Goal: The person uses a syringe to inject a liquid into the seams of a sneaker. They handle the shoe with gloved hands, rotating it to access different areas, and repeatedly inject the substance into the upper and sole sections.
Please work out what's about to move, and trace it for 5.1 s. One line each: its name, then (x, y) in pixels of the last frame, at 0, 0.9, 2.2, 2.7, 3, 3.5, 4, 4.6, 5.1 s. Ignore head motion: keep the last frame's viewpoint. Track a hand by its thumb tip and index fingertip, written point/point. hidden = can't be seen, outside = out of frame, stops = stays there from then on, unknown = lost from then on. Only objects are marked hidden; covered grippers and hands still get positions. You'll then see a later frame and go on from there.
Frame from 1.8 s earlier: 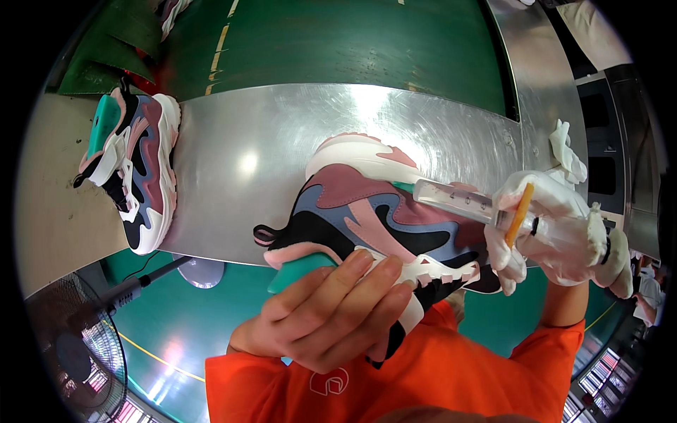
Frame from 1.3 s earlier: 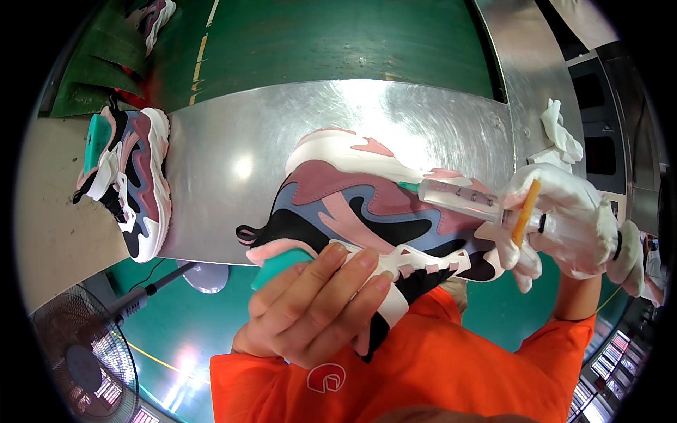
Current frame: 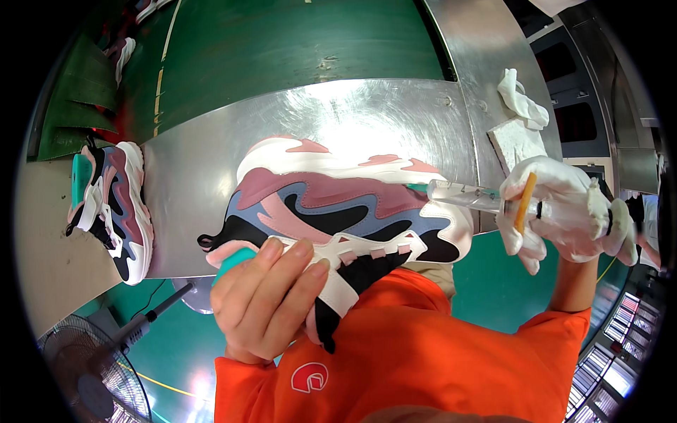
pink, white and black sneaker: (333, 211) (349, 217) (381, 202) (399, 168) (394, 164) (407, 167) (366, 159) (372, 180) (360, 173)
clear syringe with green tip: (497, 200) (520, 221) (513, 252) (463, 242) (452, 238) (443, 241) (509, 209) (559, 152) (561, 110)
left hand: (304, 276)/(320, 263) (329, 277)/(330, 261) (366, 268)/(349, 230) (366, 210)/(344, 147) (363, 202)/(344, 135) (407, 180)/(397, 93) (444, 147)/(432, 112) (359, 66)/(352, 1) (376, 59)/outside
right hand: (571, 230)/(503, 188) (596, 253)/(516, 211) (538, 312)/(513, 257) (451, 322)/(470, 256) (439, 310)/(458, 252) (428, 316)/(439, 247) (479, 266)/(506, 195) (589, 233)/(543, 124) (618, 178)/(542, 58)

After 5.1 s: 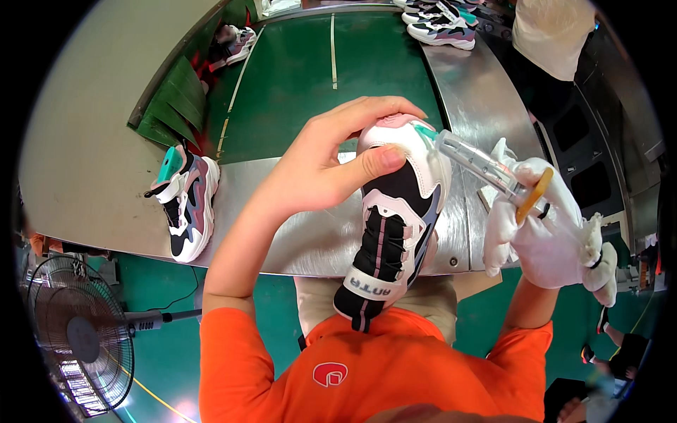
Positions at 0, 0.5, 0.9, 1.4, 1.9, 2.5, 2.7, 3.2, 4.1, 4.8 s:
pink, white and black sneaker: (394, 217) (374, 215) (387, 237) (381, 243) (383, 251) (377, 249) (369, 248) (350, 243) (310, 224) (322, 259)
clear syringe with green tip: (506, 182) (464, 186) (456, 220) (467, 240) (477, 251) (486, 275) (491, 285) (493, 286) (472, 268) (465, 277)
left hand: (408, 159)/(412, 114) (345, 147)/(353, 108) (330, 157)/(334, 127) (326, 163)/(334, 137) (322, 160)/(337, 140) (305, 153)/(323, 140) (302, 156)/(317, 143) (295, 151)/(310, 154) (256, 173)/(265, 173) (277, 291)/(285, 286)
right hand: (544, 214)/(503, 151) (493, 215)/(493, 185) (465, 243)/(457, 210) (500, 262)/(468, 227) (520, 283)/(473, 247) (544, 310)/(483, 270) (548, 317)/(494, 281) (531, 306)/(495, 288) (513, 298)/(473, 273) (498, 319)/(465, 281)

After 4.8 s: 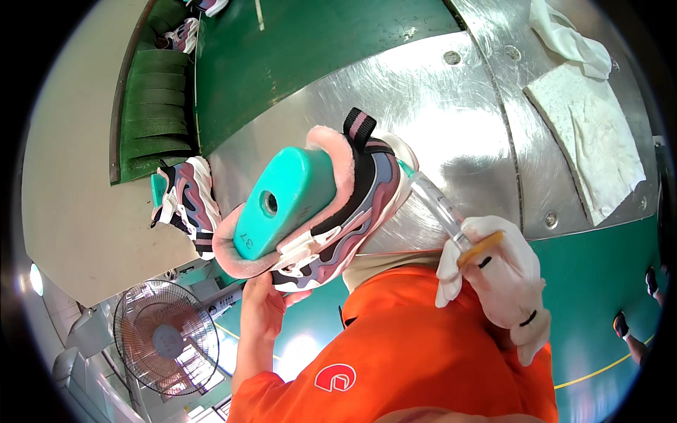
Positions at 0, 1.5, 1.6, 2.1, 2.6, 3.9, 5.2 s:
pink, white and black sneaker: (315, 211) (364, 223) (348, 213) (309, 196) (297, 170) (299, 169) (300, 185)
clear syringe with green tip: (455, 227) (438, 276) (469, 273) (586, 211) (458, 136) (438, 113) (491, 46)
left hand: (260, 265)/(283, 253) (351, 323)/(369, 294) (318, 311)/(341, 280) (300, 222)/(248, 155) (264, 171)/(254, 132) (272, 170)/(265, 129) (295, 195)/(258, 125)
right hand: (511, 315)/(464, 230) (478, 321)/(451, 251) (497, 354)/(486, 245) (515, 306)/(585, 195) (443, 233)/(417, 164) (427, 220)/(401, 149) (426, 99)/(447, 54)

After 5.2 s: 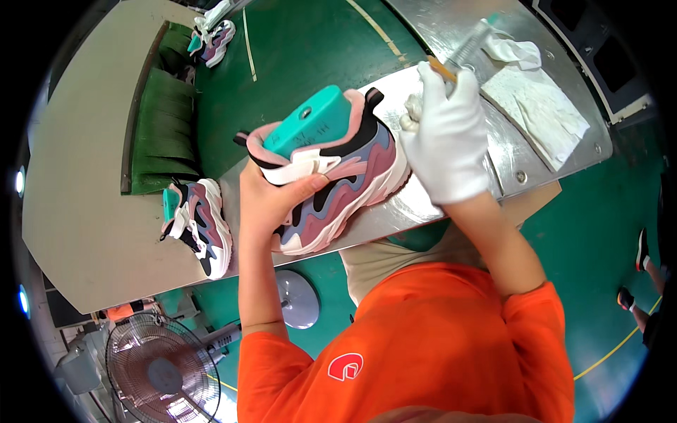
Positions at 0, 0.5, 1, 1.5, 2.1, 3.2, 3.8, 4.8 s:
pink, white and black sneaker: (328, 174) (319, 179) (326, 181) (343, 189) (360, 177) (354, 174) (356, 174) (338, 205)
clear syringe with green tip: (453, 63) (512, 65) (488, 77) (501, 84) (478, 113) (486, 181) (476, 187) (453, 86)
left hand: (327, 179)/(291, 131) (311, 197)/(252, 169) (317, 204)/(256, 185) (332, 201)/(278, 167) (362, 188)/(308, 148) (343, 184)/(301, 151) (349, 184)/(301, 147) (320, 232)/(256, 185)
right hand: (416, 105)/(426, 73) (469, 112)/(490, 47) (485, 220)/(495, 51) (506, 174)/(508, 56) (463, 190)/(479, 97) (523, 247)/(482, 188) (520, 265)/(495, 206) (445, 173)/(432, 81)

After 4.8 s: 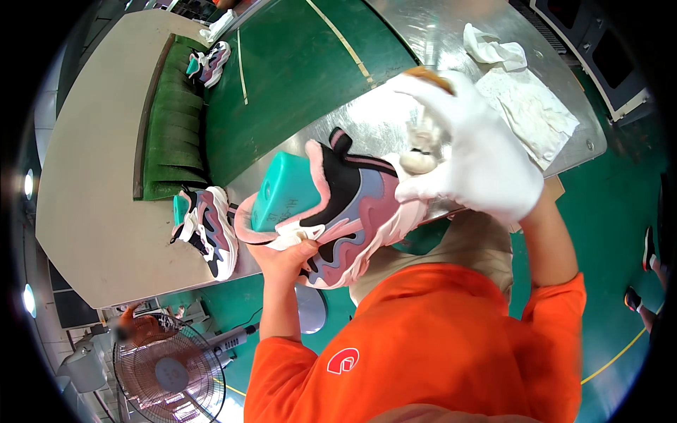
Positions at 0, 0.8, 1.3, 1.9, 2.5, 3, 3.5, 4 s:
pink, white and black sneaker: (330, 211) (296, 199) (298, 186) (314, 178) (315, 180) (313, 184) (314, 182) (300, 192)
clear syringe with green tip: (428, 95) (477, 64) (498, 113) (508, 116) (415, 116) (392, 115) (477, 112) (483, 123)
left hand: (311, 236)/(256, 194) (282, 210)/(245, 177) (272, 187)/(257, 165) (295, 162)/(285, 150) (303, 161)/(283, 143) (312, 164)/(288, 144) (303, 166)/(282, 143) (277, 211)/(243, 175)
right hand: (426, 179)/(407, 92) (446, 132)/(456, 61) (460, 163)/(503, 91) (468, 166)/(510, 101) (398, 199)/(372, 151) (390, 180)/(368, 163) (452, 186)/(445, 148) (471, 194)/(471, 154)

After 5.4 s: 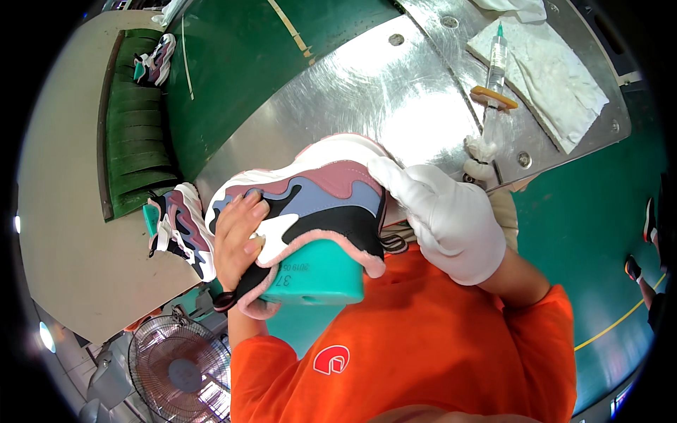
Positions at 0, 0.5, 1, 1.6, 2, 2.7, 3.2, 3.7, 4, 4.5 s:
pink, white and black sneaker: (307, 217) (305, 209) (299, 213) (299, 197) (282, 166) (205, 72) stops
clear syringe with green tip: (493, 93) (493, 93) (493, 93) (496, 88) (479, 100) (507, 114) (522, 151) (510, 158) (523, 144) (547, 144)
pink, white and black sneaker: outside outside outside outside outside outside outside outside (304, 134) (258, 210)
left hand: (272, 242)/(261, 237) (275, 236)/(249, 225) (277, 242)/(252, 229) (285, 232)/(240, 200) (274, 204)/(218, 160) (189, 56)/(178, 66) outside outside (393, 209)/(333, 148) (272, 190)/(243, 163)
right hand: (424, 204)/(380, 172) (426, 204)/(395, 176) (419, 198)/(382, 175) (471, 180)/(486, 77) (472, 168)/(479, 93) (468, 184)/(502, 97) (478, 246)/(519, 145) (479, 246)/(501, 157) (488, 231)/(519, 136) (537, 238)/(543, 136)

